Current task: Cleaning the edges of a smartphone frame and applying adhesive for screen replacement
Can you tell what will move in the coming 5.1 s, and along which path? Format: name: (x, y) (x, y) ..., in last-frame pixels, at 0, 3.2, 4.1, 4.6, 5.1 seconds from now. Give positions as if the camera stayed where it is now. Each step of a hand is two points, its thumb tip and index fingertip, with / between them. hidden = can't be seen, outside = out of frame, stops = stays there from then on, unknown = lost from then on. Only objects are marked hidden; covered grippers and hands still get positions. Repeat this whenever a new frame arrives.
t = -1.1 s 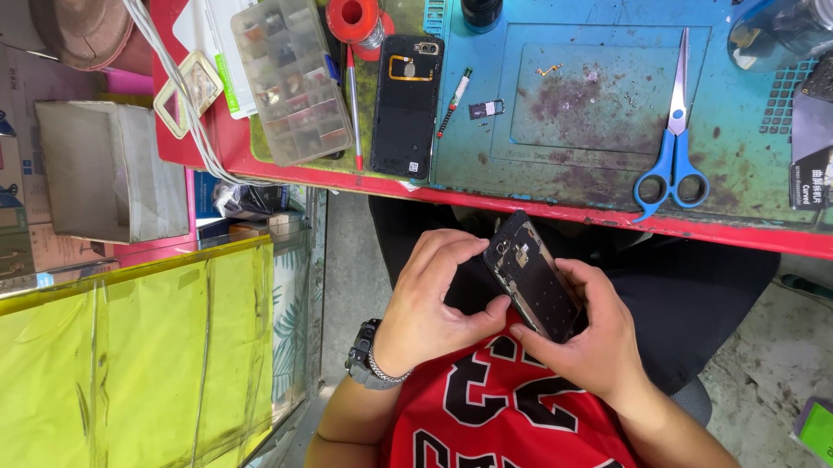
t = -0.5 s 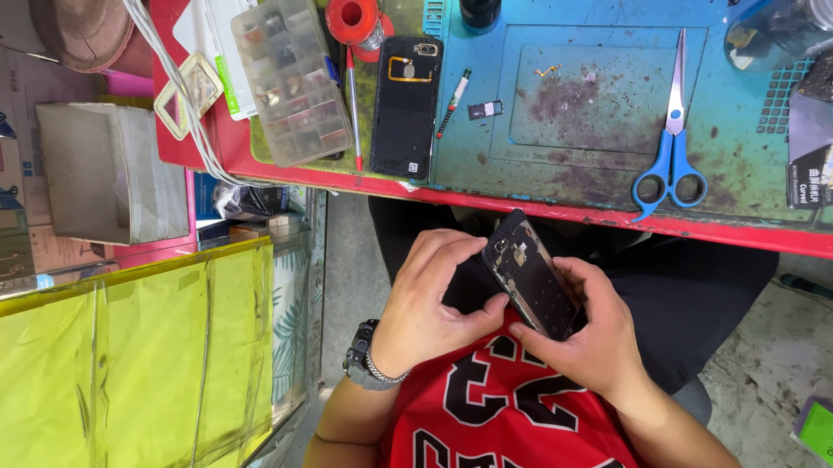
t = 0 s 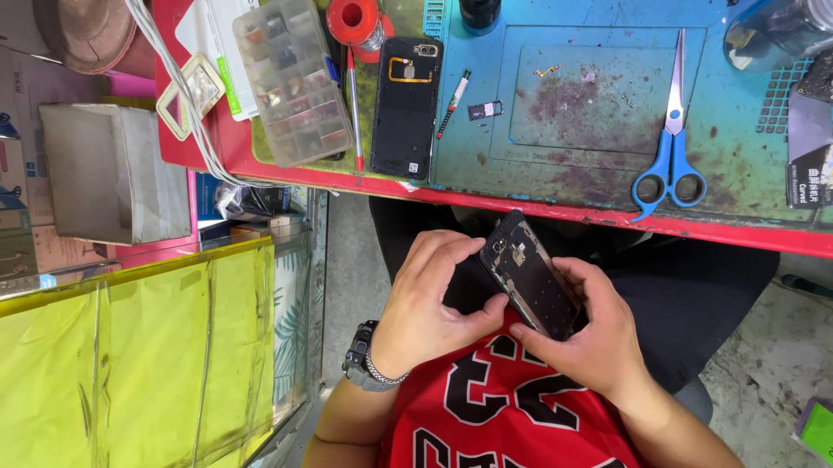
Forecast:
black smartphone without back cover: (530, 276) (489, 298) (489, 288) stops
left hand: (500, 294)/(484, 244) (496, 277)/(487, 207) (514, 298)/(492, 216) stops
right hand: (518, 330)/(551, 264) (808, 277)/(750, 272) (544, 353)/(560, 347) (544, 348)/(558, 347) (538, 342)/(552, 346)

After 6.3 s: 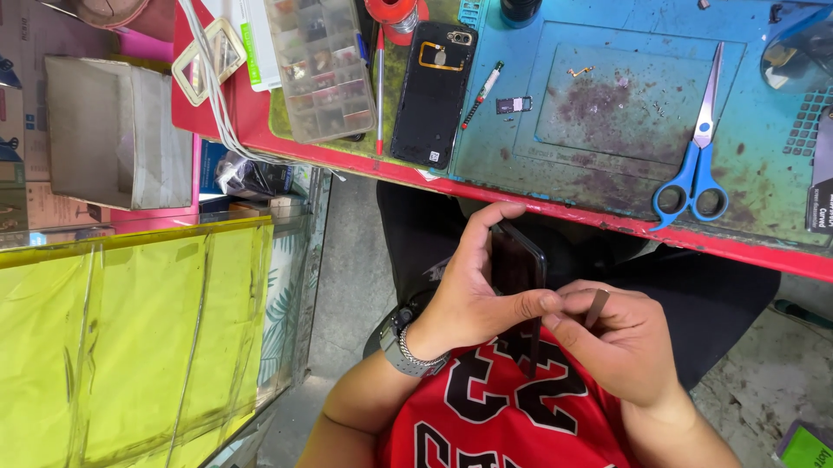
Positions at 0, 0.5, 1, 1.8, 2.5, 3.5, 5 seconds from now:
black smartphone without back cover: (522, 289) (522, 287) (522, 287) (524, 291) (528, 289) (538, 263) (637, 144)
metal tweezers: (594, 312) (589, 306) (589, 306) (594, 305) (597, 304) (613, 261) (806, 172)
left hand: (551, 300)/(518, 209) (556, 303)/(525, 213) (555, 304)/(526, 215) (555, 294)/(536, 217) (559, 301)/(536, 215) (579, 271)/(544, 184) (631, 237)/(647, 192)
right hand: (549, 315)/(549, 320) (543, 313)/(547, 325) (545, 311)/(548, 327) (545, 313)/(548, 322) (545, 316)/(551, 325) (594, 285)/(595, 267) unknown

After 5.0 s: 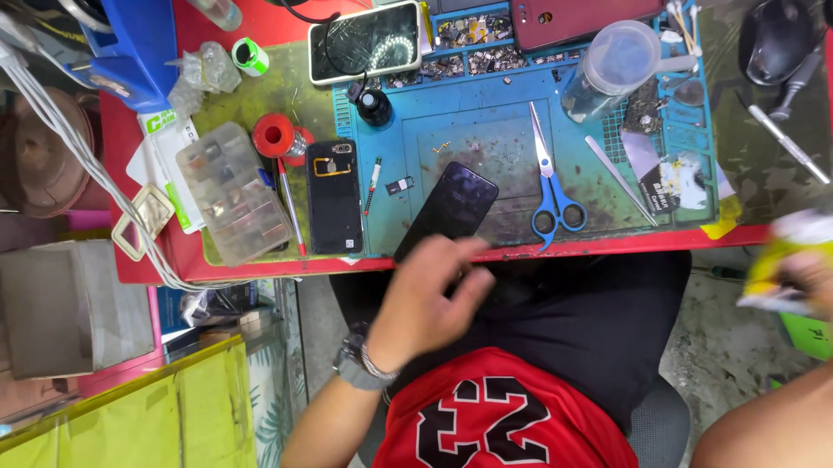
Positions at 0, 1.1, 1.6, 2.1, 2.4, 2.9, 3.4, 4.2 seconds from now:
black smartphone without back cover: (446, 218) (450, 229) (450, 229) (461, 229) (459, 250) (422, 312) (420, 310) (415, 301)
yellow adhesive tube: hidden (582, 308) (642, 283) (611, 287) (587, 331) (553, 384) (553, 382) (548, 380)
small black tube cap: hidden (520, 295) (519, 247) (518, 209) stops
left hand: (490, 279)/(490, 241) (531, 304)/(528, 293) (528, 214)/(517, 198) (479, 257)/(426, 194) (483, 280)/(433, 212) (484, 328)/(462, 270) (486, 326)/(456, 263) (482, 322)/(428, 233)

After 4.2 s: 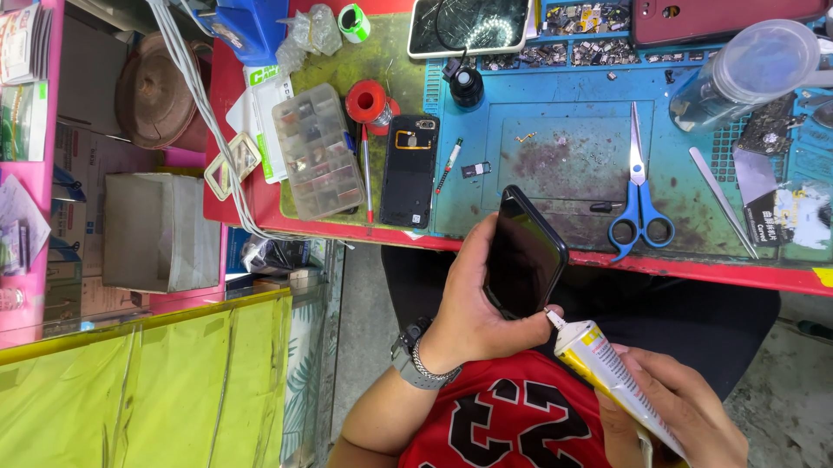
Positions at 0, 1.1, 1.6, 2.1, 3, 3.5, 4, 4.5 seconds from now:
yellow adhesive tube: (616, 382) (615, 379) (616, 379) (618, 377) (625, 372) (626, 375) (676, 373) (700, 369)
left hand: (555, 309)/(512, 210) (551, 310)/(500, 210) (550, 309)/(501, 211) (553, 308)/(504, 212) (553, 311)/(514, 218) (555, 312)/(511, 218) (552, 303)/(507, 213) (545, 302)/(532, 223)
right hand: (606, 387)/(611, 344) (610, 378)/(613, 354) (607, 381)/(611, 355) (617, 392)/(616, 349) (611, 374)/(621, 352) (612, 370)/(623, 350) (657, 386)/(653, 345) (694, 387)/(682, 354)

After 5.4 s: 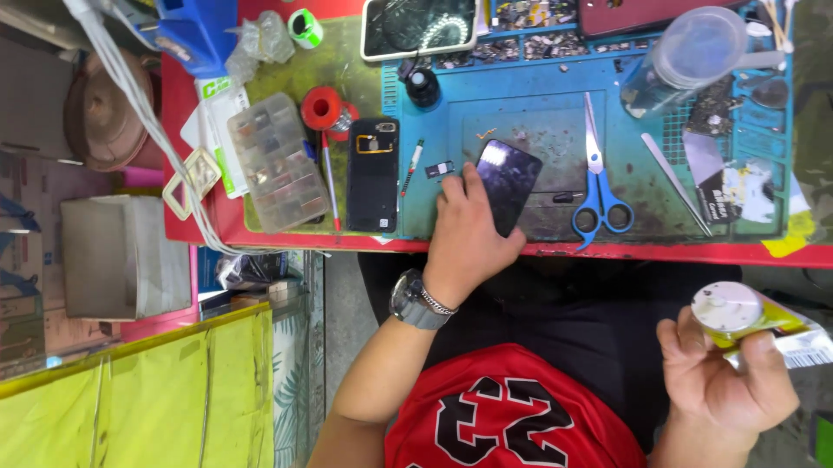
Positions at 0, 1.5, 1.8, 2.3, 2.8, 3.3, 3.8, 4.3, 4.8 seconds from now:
black smartphone without back cover: (500, 198) (495, 208) (495, 208) (495, 208) (495, 208) (495, 208) (500, 196) (507, 240) (488, 308)
metal tweezers: (675, 183) (675, 183) (675, 183) (675, 183) (675, 183) (675, 183) (675, 183) (675, 183) (691, 246)
yellow adhesive tube: (759, 322) (691, 313) (693, 318) (691, 318) (695, 334) (685, 324) outside outside outside
small black tube cap: (564, 199) (608, 298) (605, 299) (604, 300) (630, 306) (620, 310) outside outside outside
left hand: (521, 231)/(467, 165) (596, 308)/(600, 291) (595, 309)/(597, 291) (593, 306)/(593, 292) (605, 327)/(593, 266) (595, 316)/(597, 307) (528, 242)/(474, 175) (513, 274)/(502, 223) (515, 359)/(516, 262)
right hand: (761, 342)/(749, 316) (685, 327)/(665, 300) (686, 331)/(664, 306) (683, 331)/(668, 300) (670, 346)/(648, 310) (665, 335)/(667, 296) outside (720, 220)/(734, 195) (709, 228)/(710, 224)

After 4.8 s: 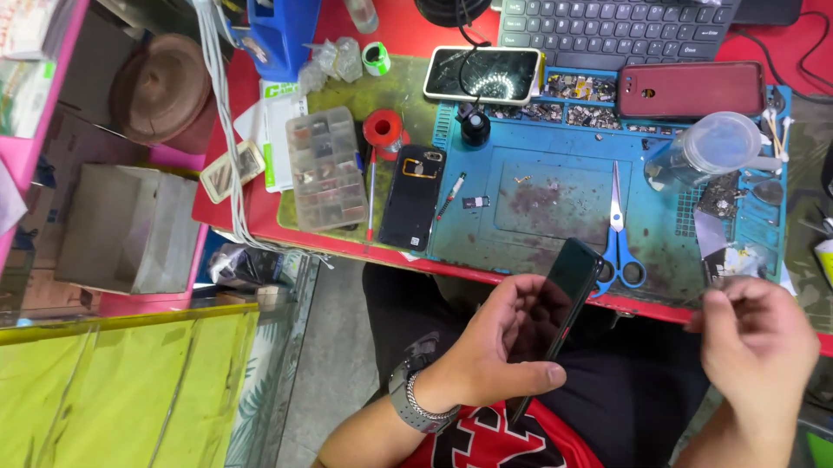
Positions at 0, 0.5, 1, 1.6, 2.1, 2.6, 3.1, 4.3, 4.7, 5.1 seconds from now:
black smartphone without back cover: (553, 319) (582, 333) (590, 338) stops
metal tweezers: (717, 309) (741, 405) (725, 411) (723, 413) stops
left hand: (561, 372)/(560, 291) (591, 400)/(571, 297) (594, 399)/(582, 304) (594, 398)/(581, 302) stops
right hand: (716, 294)/(716, 291) (651, 392)/(659, 371) (633, 382)/(644, 374) stops

